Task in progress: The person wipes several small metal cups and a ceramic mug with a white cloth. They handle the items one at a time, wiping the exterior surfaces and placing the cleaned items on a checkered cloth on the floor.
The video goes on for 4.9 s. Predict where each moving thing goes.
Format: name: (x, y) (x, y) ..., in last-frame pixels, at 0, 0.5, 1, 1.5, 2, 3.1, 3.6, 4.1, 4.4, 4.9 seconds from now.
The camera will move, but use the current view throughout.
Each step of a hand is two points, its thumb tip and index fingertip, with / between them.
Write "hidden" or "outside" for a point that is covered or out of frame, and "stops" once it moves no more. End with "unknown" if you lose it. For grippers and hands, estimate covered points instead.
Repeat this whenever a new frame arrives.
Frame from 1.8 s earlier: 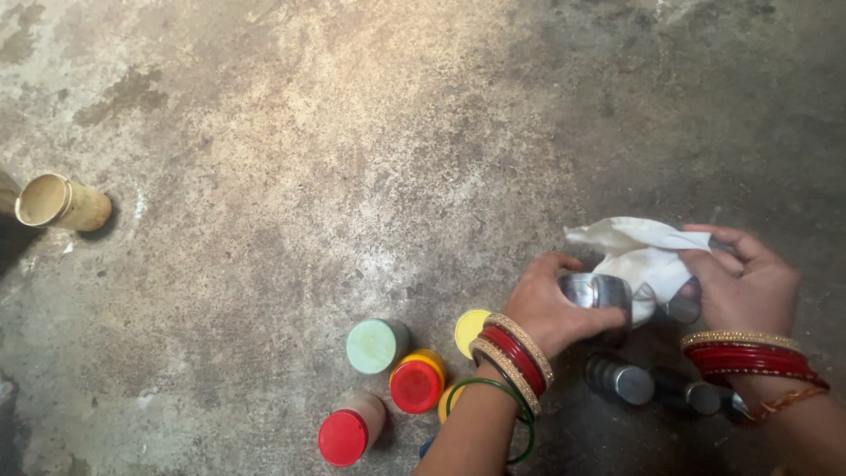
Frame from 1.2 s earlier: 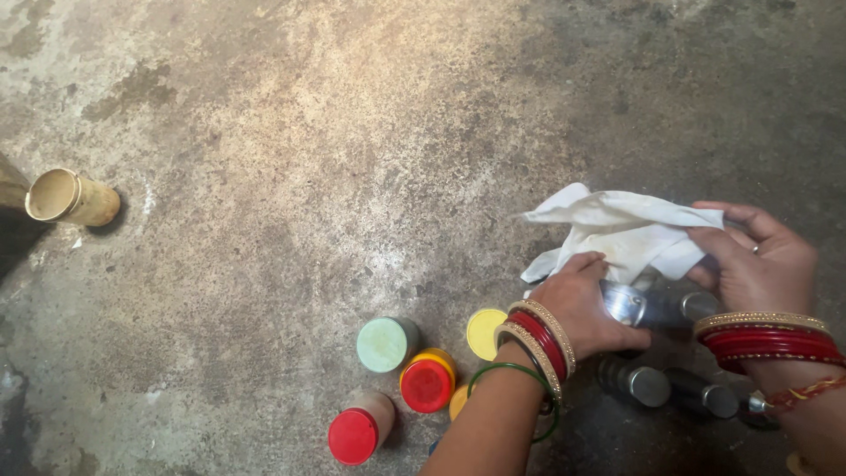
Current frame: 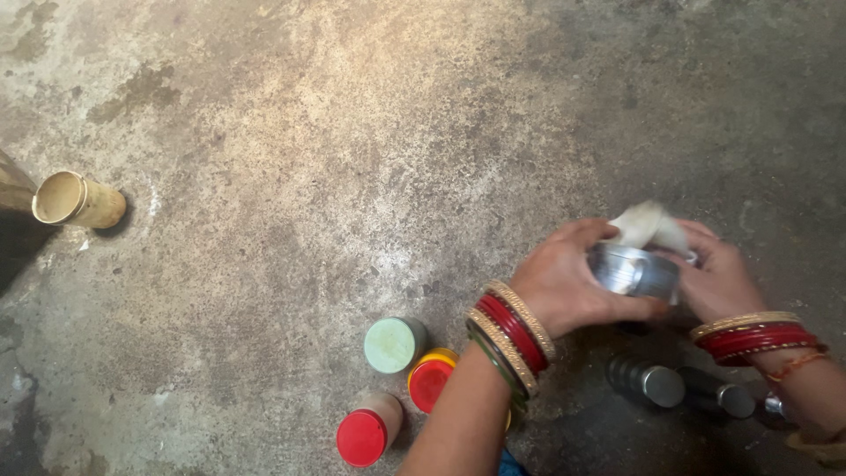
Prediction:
white cloth: (650, 227) (673, 262) (671, 240) (675, 241) (648, 248) (653, 251) (639, 243) (663, 243) (649, 248) (675, 249)
smooth steel cup with handle: (634, 274) (602, 254) (637, 259) (637, 267) (641, 277) (640, 281) (654, 281) (659, 288) (663, 288) (671, 300)
left hand: (657, 319)/(610, 235) (633, 268)/(585, 241) (675, 278)/(613, 254) (665, 273)/(626, 258) (657, 282)/(620, 270) (655, 281)/(626, 265) (649, 274)/(625, 262) (653, 282)/(629, 257) (640, 287)/(628, 258) (695, 300)/(648, 284)
right hand: (655, 258)/(647, 242) (716, 245)/(725, 211) (697, 252)/(681, 231) (689, 269)/(674, 238) (691, 267)/(673, 249) (683, 271)/(681, 242) (702, 245)/(682, 235) (704, 250)/(680, 244) (722, 258)/(697, 252) (720, 266)/(717, 241)

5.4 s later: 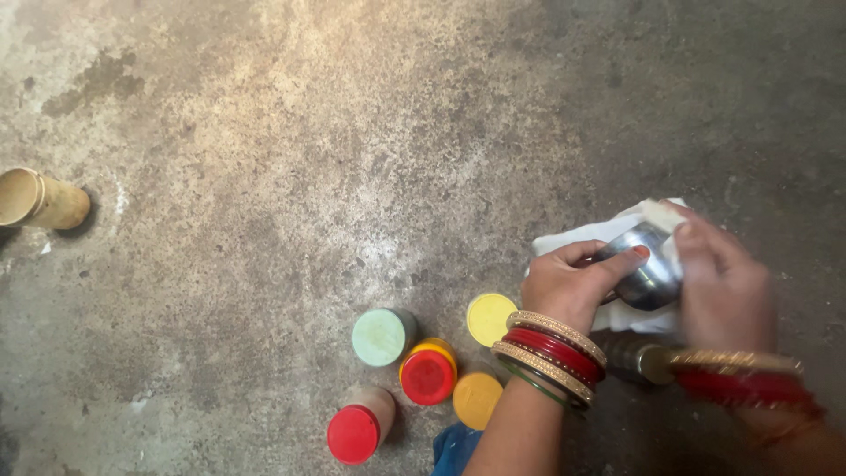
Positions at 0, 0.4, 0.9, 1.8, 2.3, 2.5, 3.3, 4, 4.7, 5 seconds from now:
white cloth: (634, 222) (652, 218) (684, 208) (648, 222) (680, 262) (651, 240) (666, 228) (545, 308) stops
smooth steel cup with handle: (644, 266) (657, 265) (674, 257) (636, 274) (624, 262) (607, 245) (623, 252) (638, 264) (746, 251) outside
left hand: (641, 253)/(622, 256) (640, 261)/(620, 262) (643, 254)/(626, 229) (658, 258)/(636, 250) (617, 246)/(605, 253) (613, 235)/(613, 235) (613, 236)/(614, 248) (604, 232)/(623, 264) (672, 228)/(655, 238) (794, 230)/(781, 262)
right hand: (688, 234)/(677, 221) (702, 228)/(681, 230) (736, 226)/(718, 210) (682, 250)/(685, 219) (727, 239)/(723, 221) (671, 263)/(673, 230) (684, 240)/(660, 221) (702, 245)/(654, 239) (841, 240)/(768, 246) outside

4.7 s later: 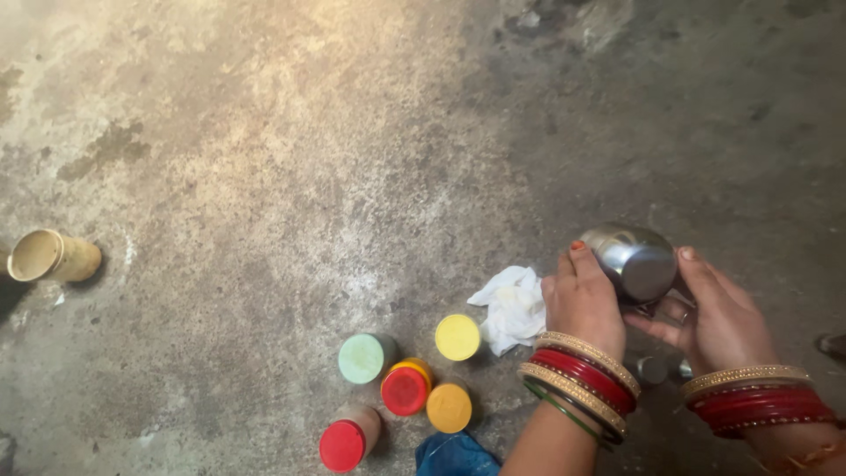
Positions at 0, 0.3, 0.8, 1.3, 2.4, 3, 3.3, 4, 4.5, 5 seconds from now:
smooth steel cup with handle: (632, 262) (699, 259) outside hidden hidden hidden hidden hidden hidden outside
left hand: (571, 248)/(571, 256) (634, 246)/(647, 269) outside/(782, 262) unknown
right hand: (690, 249)/(654, 256) (791, 244)/(727, 256) outside unknown

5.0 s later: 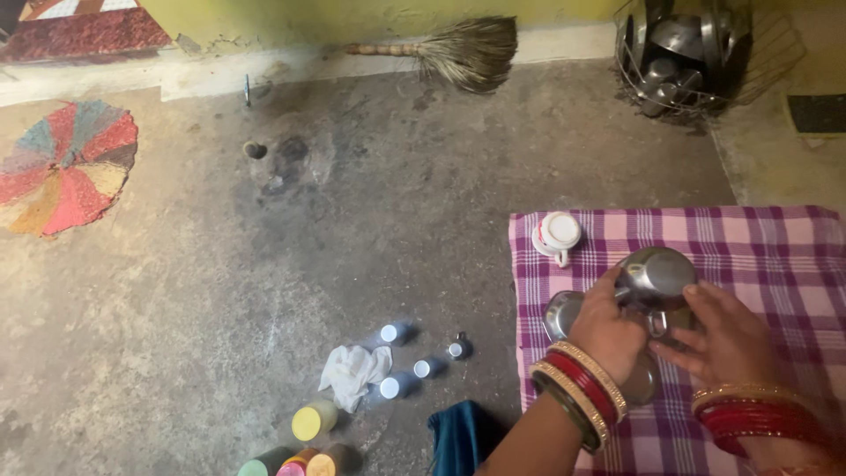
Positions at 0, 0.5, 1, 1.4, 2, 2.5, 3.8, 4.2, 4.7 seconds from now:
smooth steel cup with handle: (654, 279) (648, 258) (637, 245) (630, 240) (620, 244) (623, 242) (617, 223) stops
left hand: (634, 321)/(618, 276) (639, 294)/(611, 250) (630, 278)/(603, 243) (624, 269)/(599, 237) (616, 268)/(593, 238) (618, 274)/(594, 244) (617, 255)/(581, 237) (608, 255)/(567, 236) (570, 285)/(541, 255)
right hand: (692, 293)/(695, 287) (677, 267)/(679, 263) (661, 250)/(663, 248) (651, 248)/(653, 245) (640, 252)/(644, 248) (642, 250)/(644, 245) (634, 254)/(632, 239) (626, 262)/(624, 246) (591, 288)/(596, 269)

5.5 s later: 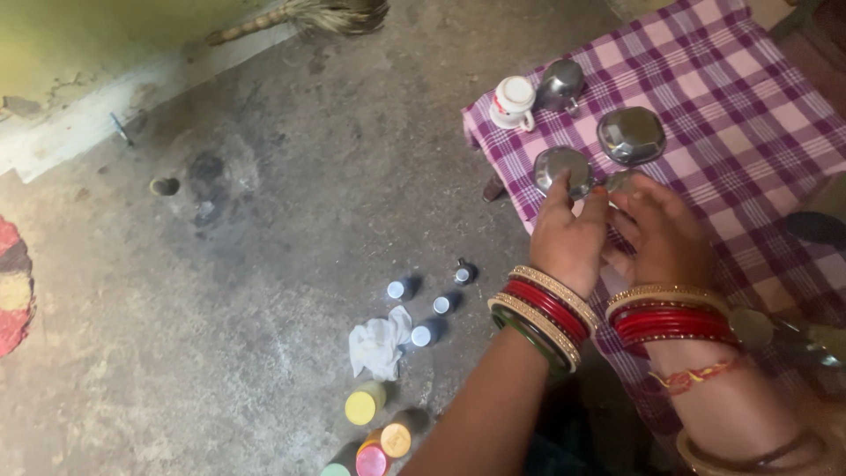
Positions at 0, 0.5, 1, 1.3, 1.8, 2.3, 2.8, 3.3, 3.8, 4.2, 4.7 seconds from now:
ribbed steel cup with handle: (748, 329) (748, 329) (748, 329) (748, 329) outside outside (844, 308) outside outside outside (844, 380)
left hand: (595, 199)/(565, 183) (691, 231)/(637, 202) outside/(820, 291) outside outside/(822, 303) (843, 354)/(814, 310) outside outside outside/(791, 314) (824, 339)/(742, 302) (722, 322)/(649, 292)
right hand: (634, 193)/(633, 175) (717, 227)/(711, 205) (838, 295)/(833, 275) outside (801, 327)/outside (773, 319)/(828, 277) (773, 320)/(820, 283) outside outside (823, 353)/outside (729, 344)/(791, 262)

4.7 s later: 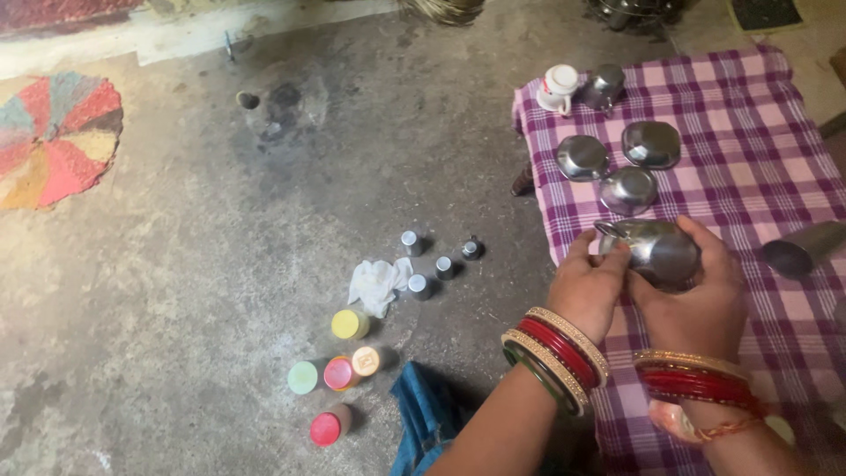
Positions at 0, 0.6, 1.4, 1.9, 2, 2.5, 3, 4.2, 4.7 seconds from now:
white cloth: (378, 284) (378, 284) (378, 284) (378, 284) (378, 284) (378, 284) (378, 284) (383, 260) (395, 256)
ribbed steel cup with handle: (653, 251) (540, 193) (428, 138) (409, 125) (407, 130) (392, 182) (388, 235) (351, 274) (351, 276)
left hand: (621, 249)/(589, 237) (525, 198)/(513, 198) (431, 153)/(423, 163) (407, 142)/(402, 151) (405, 147)/(400, 157) (391, 192)/(389, 202) (393, 241)/(389, 249) (362, 274)/(363, 283) (365, 275)/(364, 283)
right hand: (623, 270)/(682, 218) (524, 225)/(559, 162) (432, 176)/(446, 118) (420, 159)/(424, 112) (419, 162)/(422, 118) (408, 207)/(405, 172) (401, 256)/(397, 225) (389, 275)/(378, 251) (401, 276)/(405, 244)

